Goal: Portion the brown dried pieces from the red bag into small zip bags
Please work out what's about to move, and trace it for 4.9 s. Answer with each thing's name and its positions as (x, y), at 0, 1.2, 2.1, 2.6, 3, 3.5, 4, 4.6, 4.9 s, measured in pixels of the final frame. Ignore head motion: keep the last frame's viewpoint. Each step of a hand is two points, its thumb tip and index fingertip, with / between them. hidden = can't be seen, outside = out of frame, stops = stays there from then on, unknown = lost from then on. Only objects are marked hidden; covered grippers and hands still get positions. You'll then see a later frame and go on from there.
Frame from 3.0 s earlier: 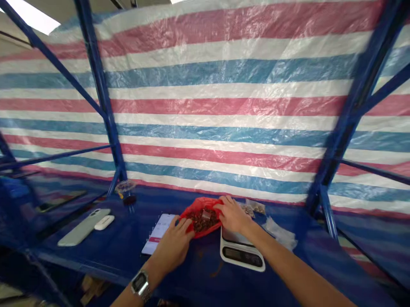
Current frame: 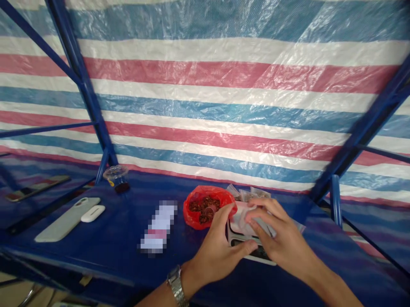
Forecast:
small clear zip bag: (243, 220) (213, 226) (200, 229) (193, 219) (190, 216) (188, 214) (193, 211) (208, 211) (207, 213)
left hand: (254, 246)/(240, 209) (218, 228)/(218, 215) (203, 228)/(204, 224) (199, 212)/(200, 217) (195, 207)/(198, 212) (193, 205)/(197, 207) (200, 213)/(195, 203) (213, 223)/(210, 204) (211, 219)/(211, 206)
right hand: (254, 218)/(247, 219) (221, 220)/(218, 227) (216, 208)/(208, 206) (217, 208)/(206, 206) unknown

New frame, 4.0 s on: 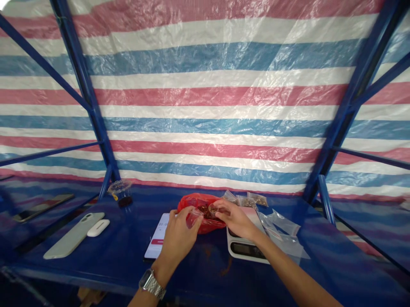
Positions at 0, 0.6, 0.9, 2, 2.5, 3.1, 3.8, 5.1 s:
small clear zip bag: (194, 218) (208, 217) (206, 219) (201, 234) (194, 235) (193, 225) (201, 221) (183, 208)
left hand: (200, 217)/(195, 209) (212, 226)/(209, 209) (211, 223)/(209, 211) (205, 233)/(206, 233) (202, 221)/(202, 228) (200, 222)/(197, 216) (203, 229)/(201, 216) (193, 212)/(185, 203)
right hand: (214, 214)/(212, 208) (211, 216)/(203, 209) (214, 217)/(201, 214) (221, 224)/(211, 221) (212, 228)/(207, 224) (213, 218)/(206, 213) (212, 219)/(197, 213) (211, 213)/(205, 207)

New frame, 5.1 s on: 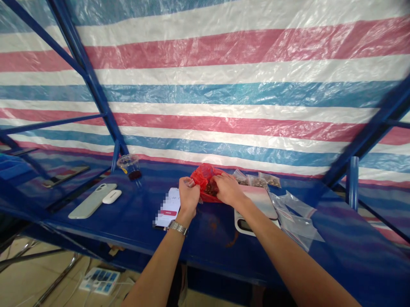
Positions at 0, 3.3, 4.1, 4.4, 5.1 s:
small clear zip bag: (190, 184) (224, 194) (281, 197) (295, 206) (282, 205)
left hand: (199, 188)/(191, 179) (231, 198)/(218, 176) (213, 195)/(216, 185) (234, 204)/(239, 199) (244, 212)/(244, 204)
right hand: (218, 191)/(212, 185) (229, 185)/(225, 185) (282, 186)/(276, 183) (296, 193)/(290, 188) (281, 191)/(279, 184)

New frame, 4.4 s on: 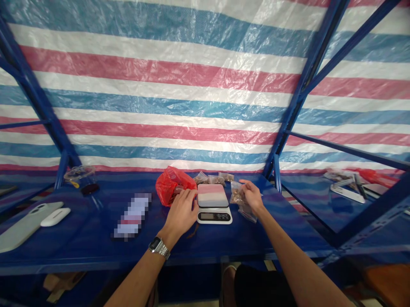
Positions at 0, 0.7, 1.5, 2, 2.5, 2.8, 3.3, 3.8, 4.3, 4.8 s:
small clear zip bag: (237, 194) (226, 194) (229, 185) (224, 186) (225, 184) (226, 182) (225, 183) (224, 185) (213, 200) (213, 200)
left hand: (194, 201)/(198, 195) (201, 205)/(203, 199) (203, 220)/(219, 212) (204, 216)/(220, 210) (205, 209)/(221, 208) (214, 218)/(229, 217) (220, 220)/(231, 223) (211, 220)/(227, 207) (193, 199)/(200, 190) (193, 196)/(198, 190)
right hand: (241, 185)/(239, 182) (230, 185)/(230, 180) (234, 179)/(233, 176) (231, 178)/(229, 175) (236, 177)/(232, 173) (236, 176)/(234, 172) (236, 176)/(234, 173) (231, 179)/(227, 174) (226, 180)/(221, 180) (228, 181)/(223, 181)

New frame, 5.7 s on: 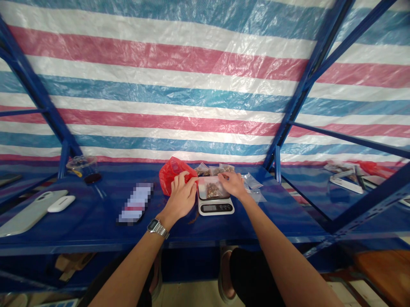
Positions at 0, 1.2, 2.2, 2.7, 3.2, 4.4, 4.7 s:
small clear zip bag: (213, 189) (213, 189) (213, 189) (213, 189) (199, 180) (166, 180) (158, 180)
left hand: (194, 184)/(199, 180) (192, 183)/(197, 179) (189, 184)/(195, 179) (190, 184)/(196, 179) (200, 179)/(199, 172) unknown
right hand: (219, 175)/(219, 177) (221, 168)/(219, 168) (220, 172)/(217, 173) (216, 176)/(213, 177) (196, 166)/(194, 172) (182, 185)/(173, 183) (180, 182)/(174, 179)

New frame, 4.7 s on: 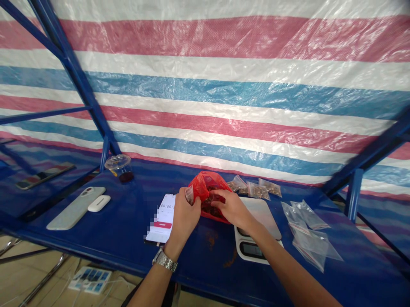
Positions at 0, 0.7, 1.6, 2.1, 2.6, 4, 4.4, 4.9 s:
small clear zip bag: (190, 196) (203, 197) (203, 197) (189, 193) (231, 215) (261, 221) (261, 221) (250, 208)
left hand: (195, 197)/(194, 192) (203, 200)/(204, 195) (202, 199)/(202, 192) (189, 198)/(190, 192) (238, 222)/(227, 196) (222, 205)/(220, 192) (221, 205)/(220, 192) (203, 200)/(204, 190)
right hand: (214, 201)/(207, 195) (212, 196)/(196, 187) (212, 194)/(201, 189) (220, 195)/(213, 186) (231, 213)/(227, 199) (276, 195)/(268, 192) (264, 202)/(260, 198) (244, 209)/(240, 197)

